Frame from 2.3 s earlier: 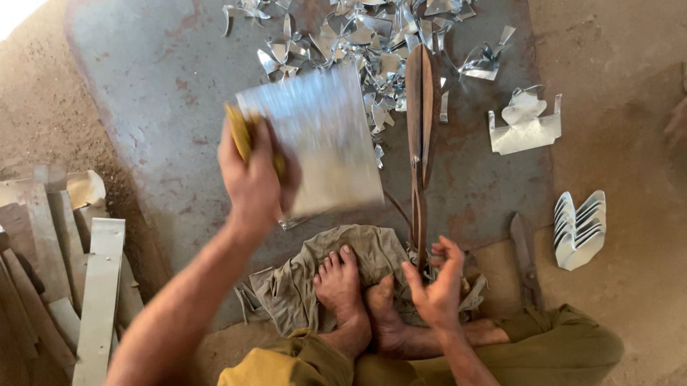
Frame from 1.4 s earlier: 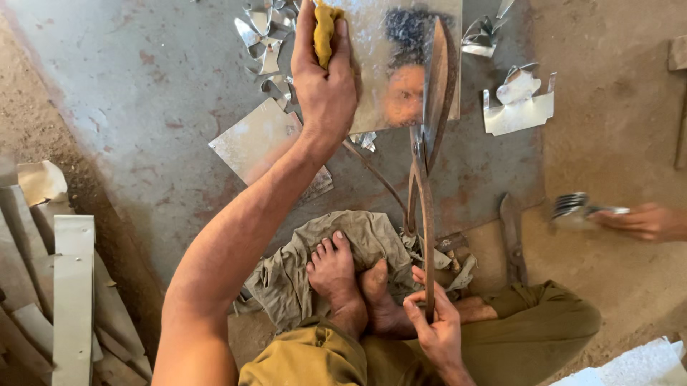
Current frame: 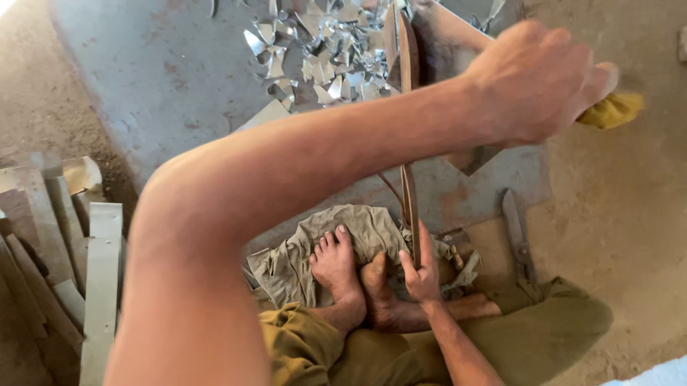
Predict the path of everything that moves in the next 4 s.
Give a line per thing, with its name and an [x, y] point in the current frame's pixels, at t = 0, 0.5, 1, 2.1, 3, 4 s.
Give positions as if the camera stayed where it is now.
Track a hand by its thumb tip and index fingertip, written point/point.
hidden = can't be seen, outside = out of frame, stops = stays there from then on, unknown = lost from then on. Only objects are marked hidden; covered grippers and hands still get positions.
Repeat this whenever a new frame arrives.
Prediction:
shiny square metal sheet: [456, 59] hidden hidden hidden [489, 112] [476, 89]
yellow rag: [610, 109] hidden hidden hidden [614, 52] [612, 28]
right hand: [404, 249]/[418, 220] [411, 276]/[413, 250] [412, 277]/[417, 249] [404, 244]/[415, 220] [403, 259]/[414, 222] [402, 256]/[416, 217]

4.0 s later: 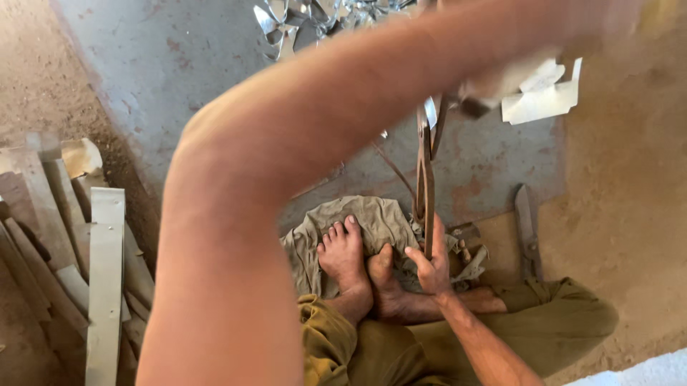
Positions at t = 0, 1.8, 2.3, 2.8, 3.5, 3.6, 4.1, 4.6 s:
shiny square metal sheet: [499, 77] hidden hidden hidden [424, 83] [422, 86] [426, 92] [424, 99]
yellow rag: [657, 16] hidden hidden hidden [406, 150] [405, 147] [394, 142] [399, 132]
large rusty metal shears: [426, 134] [433, 156] [432, 139] [437, 146] [440, 162] [441, 164] [444, 174] [433, 167]
right hand: [409, 249]/[426, 209] [414, 242]/[422, 221] [413, 237]/[421, 216] [415, 242]/[431, 216] [414, 240]/[432, 208] [414, 239]/[433, 206] [417, 246]/[431, 210] [414, 230]/[429, 205]

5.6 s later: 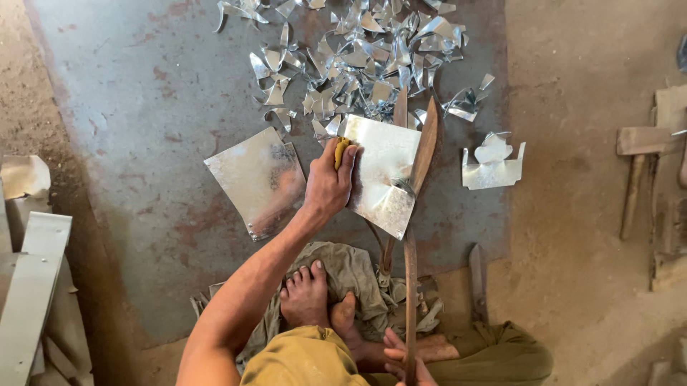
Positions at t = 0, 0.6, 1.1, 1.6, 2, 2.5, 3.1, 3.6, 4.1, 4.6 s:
shiny square metal sheet: [381, 172] [374, 174] [377, 175] [381, 147] [387, 145] [374, 129] [382, 135] [384, 139] [381, 162] [384, 163]
yellow rag: [341, 151] [329, 157] [338, 157] [359, 108] [375, 97] [275, 70] [363, 79] [372, 90] hidden hidden
large rusty metal shears: [411, 214] [407, 210] [407, 214] [400, 209] [394, 206] [396, 192] [396, 193] [398, 199] [407, 209] [410, 213]
left hand: [352, 148]/[347, 150] [343, 151]/[339, 146] [351, 153]/[347, 151] [371, 116]/[357, 91] [387, 107]/[374, 77] [257, 4]/[250, 17] [380, 89]/[349, 94] [379, 100]/[360, 109] [358, 121]/[364, 122] [365, 129]/[373, 130]
right hand: [397, 373]/[386, 350] [374, 319]/[383, 294] [382, 343]/[384, 313] [376, 312]/[382, 284] [380, 306]/[370, 294] [381, 300]/[374, 287] [380, 298]/[375, 286] [378, 319]/[380, 297] [381, 306]/[374, 292] [381, 312]/[386, 289]

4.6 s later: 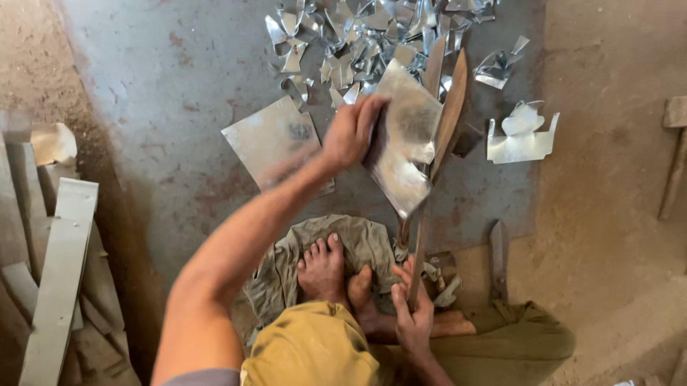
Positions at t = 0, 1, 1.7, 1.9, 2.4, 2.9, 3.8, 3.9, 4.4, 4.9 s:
shiny square metal sheet: [404, 134] [399, 140] [397, 146] [415, 177] [410, 178] [408, 180] [394, 169] [394, 171] [389, 171] [384, 154]
yellow rag: hidden [360, 107] [362, 114] [404, 238] [399, 236] [399, 236] hidden hidden hidden hidden
left hand: [385, 95]/[393, 98] [367, 109]/[371, 112] [370, 116]/[377, 120] [379, 159]/[398, 159] [382, 171]/[396, 186] [381, 163]/[393, 177] [356, 149]/[356, 137] [356, 149]/[355, 136] [354, 146]/[348, 126] [351, 132]/[346, 103]
right hand: [397, 286]/[402, 264] [397, 271]/[394, 260] [388, 279]/[403, 254] [389, 282]/[405, 258] [387, 280]/[402, 256] [393, 267]/[415, 244] [401, 311]/[428, 275] [397, 308]/[409, 277] [391, 286]/[401, 263] [395, 295]/[392, 277]

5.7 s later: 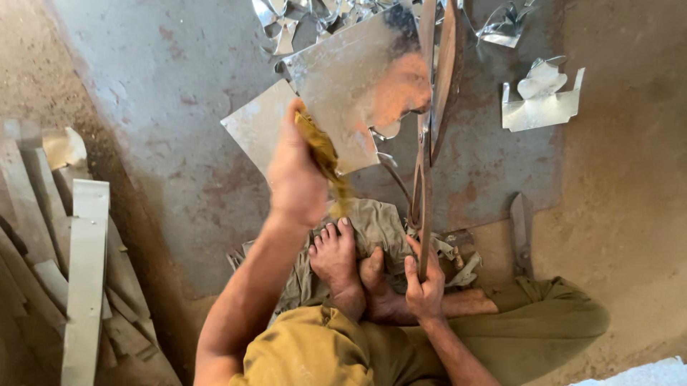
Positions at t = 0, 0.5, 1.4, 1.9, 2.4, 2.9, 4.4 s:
shiny square metal sheet: [356, 91] [359, 86] [384, 85] [380, 70] [384, 70] [386, 59] [390, 67]
yellow rag: [320, 150] [325, 148] [363, 139] [332, 99] [335, 95] [337, 83] [348, 61]
large rusty metal shears: [425, 139] [427, 130] [435, 137] [435, 135] [435, 142] [436, 152] [436, 141]
left hand: [282, 120]/[295, 98] [319, 152]/[306, 109] [370, 125]/[340, 89] [347, 115]/[314, 51] [349, 115]/[325, 50] [349, 110]/[334, 33] [356, 74]/[336, 18]
right hand: [408, 257]/[409, 239] [409, 256]/[407, 240] [410, 305]/[409, 280] [409, 270]/[403, 256] [414, 285]/[411, 262] [410, 282]/[409, 255] [414, 276]/[406, 264]

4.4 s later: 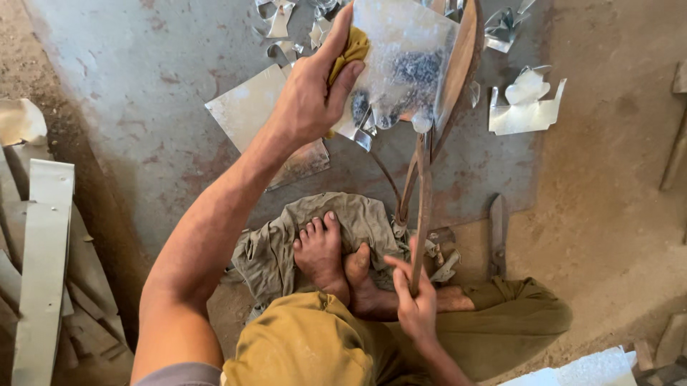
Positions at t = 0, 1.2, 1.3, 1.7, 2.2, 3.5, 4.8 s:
shiny square metal sheet: [395, 62] [385, 111] [384, 111] [375, 111] [378, 89] [381, 48] [381, 48]
yellow rag: [350, 51] [348, 145] [349, 144] [337, 140] [326, 99] [220, 23] [260, 48]
left hand: [356, 66]/[342, 5] [361, 141]/[350, 120] [359, 142]/[344, 120] [350, 142]/[321, 114] [331, 113]/[309, 70] outside [266, 71]/[243, 23]
right hand: [398, 272]/[390, 261] [392, 262]/[404, 235] [389, 258]/[408, 231] [400, 258]/[404, 235] [401, 258]/[398, 241] [399, 260]/[385, 256] [398, 254]/[393, 243]

